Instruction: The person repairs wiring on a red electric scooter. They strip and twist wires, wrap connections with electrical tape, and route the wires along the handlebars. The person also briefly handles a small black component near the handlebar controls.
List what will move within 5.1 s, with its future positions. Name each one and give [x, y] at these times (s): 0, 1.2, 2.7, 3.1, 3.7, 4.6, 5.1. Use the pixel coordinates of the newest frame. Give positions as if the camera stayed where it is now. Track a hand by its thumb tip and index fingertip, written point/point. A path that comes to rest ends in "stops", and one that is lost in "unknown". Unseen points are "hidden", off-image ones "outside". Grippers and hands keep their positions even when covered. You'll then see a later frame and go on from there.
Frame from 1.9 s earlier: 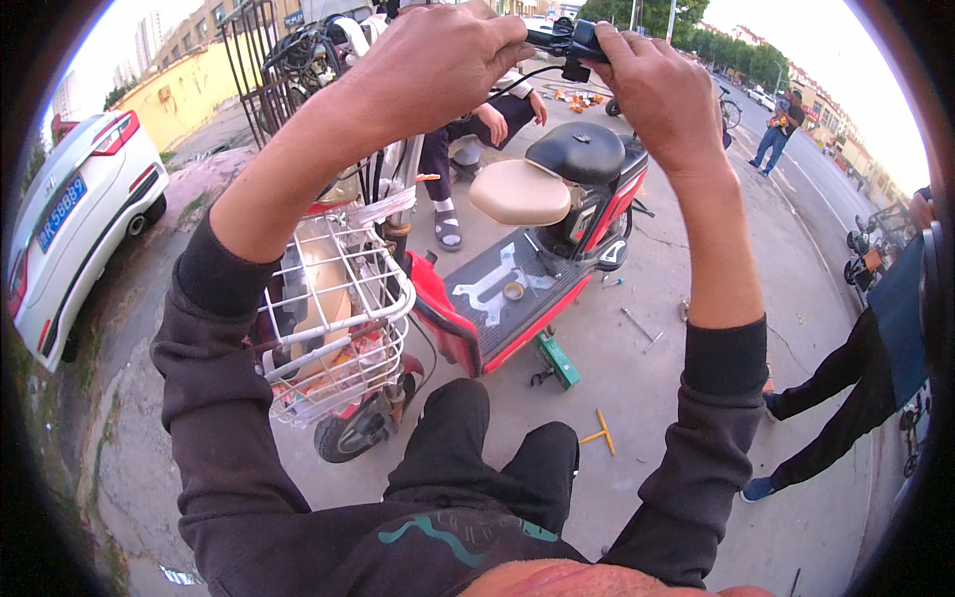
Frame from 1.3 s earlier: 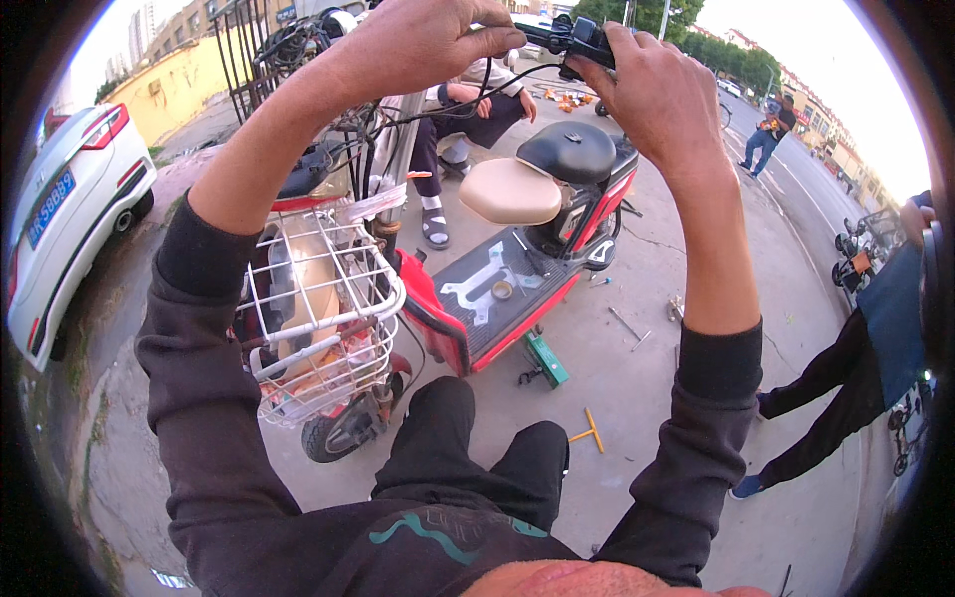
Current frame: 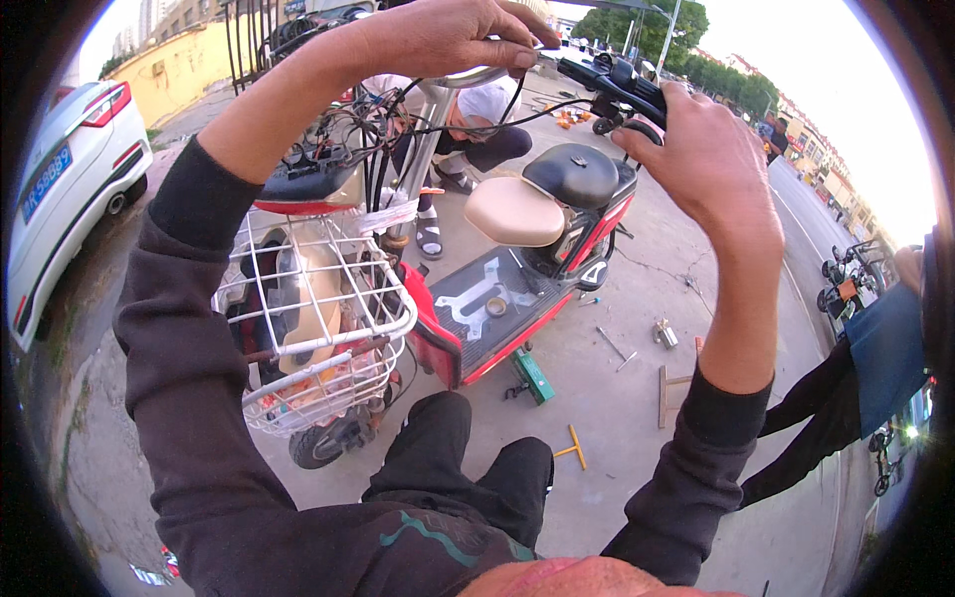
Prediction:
chrome scooter handlebar: [448, 78] [458, 81] hidden [478, 114] [468, 74] [449, 164] [423, 121]
black and red headlight housing: [307, 178] [307, 178] [307, 178] [307, 178] [307, 178] [307, 178] [312, 217]
right hand: [622, 134]/[673, 105] [665, 131]/[677, 105] unknown

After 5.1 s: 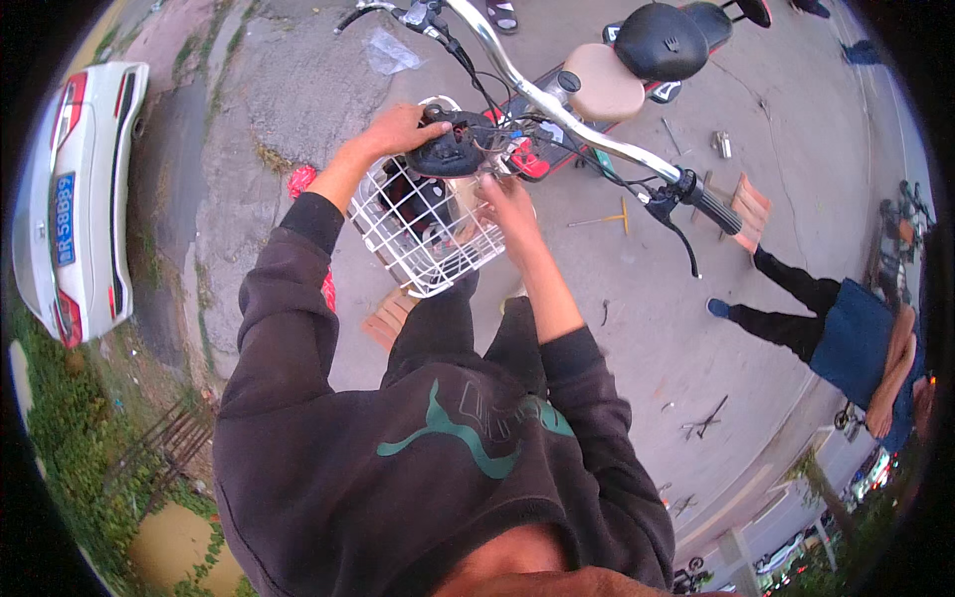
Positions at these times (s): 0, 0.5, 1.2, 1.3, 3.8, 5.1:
black and red headlight housing: [449, 145] [557, 221] [527, 183] [528, 181] hidden [650, 120]
left hand: [446, 123]/[429, 113] [533, 250]/[516, 228] [519, 268]/[517, 233] [497, 275]/[496, 242] unknown
right hand: [478, 180]/[494, 167] [581, 229]/[582, 221] [556, 173]/[548, 170] [557, 174]/[544, 173] unknown

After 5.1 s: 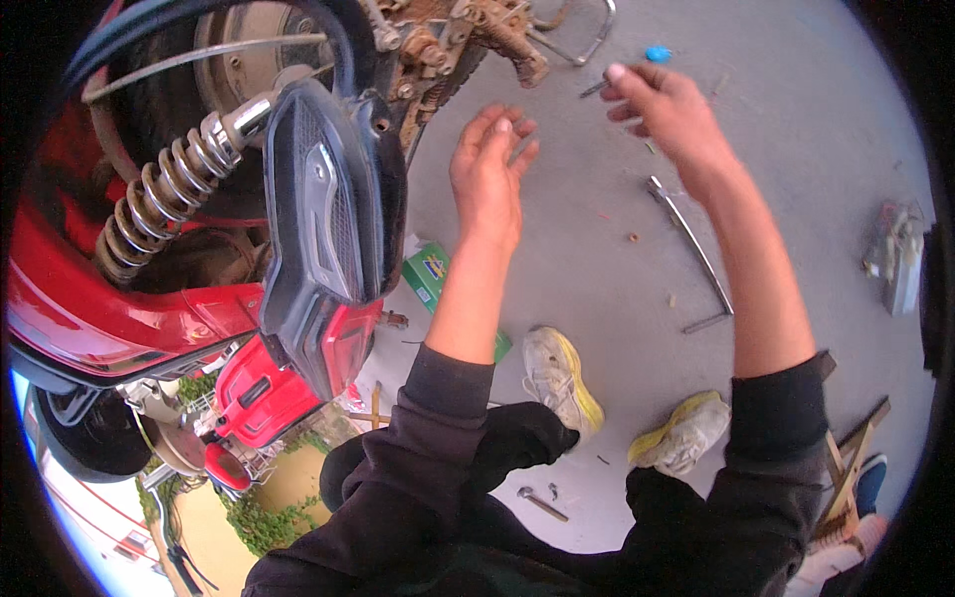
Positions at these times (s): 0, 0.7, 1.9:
metal bolt: [594, 88] [559, 39] hidden
left hand: [504, 119]/[500, 104] [493, 36]/outside [459, 45]/[454, 28]
right hand: [606, 63]/[605, 76] [581, 46]/[587, 47] [524, 80]/[514, 96]

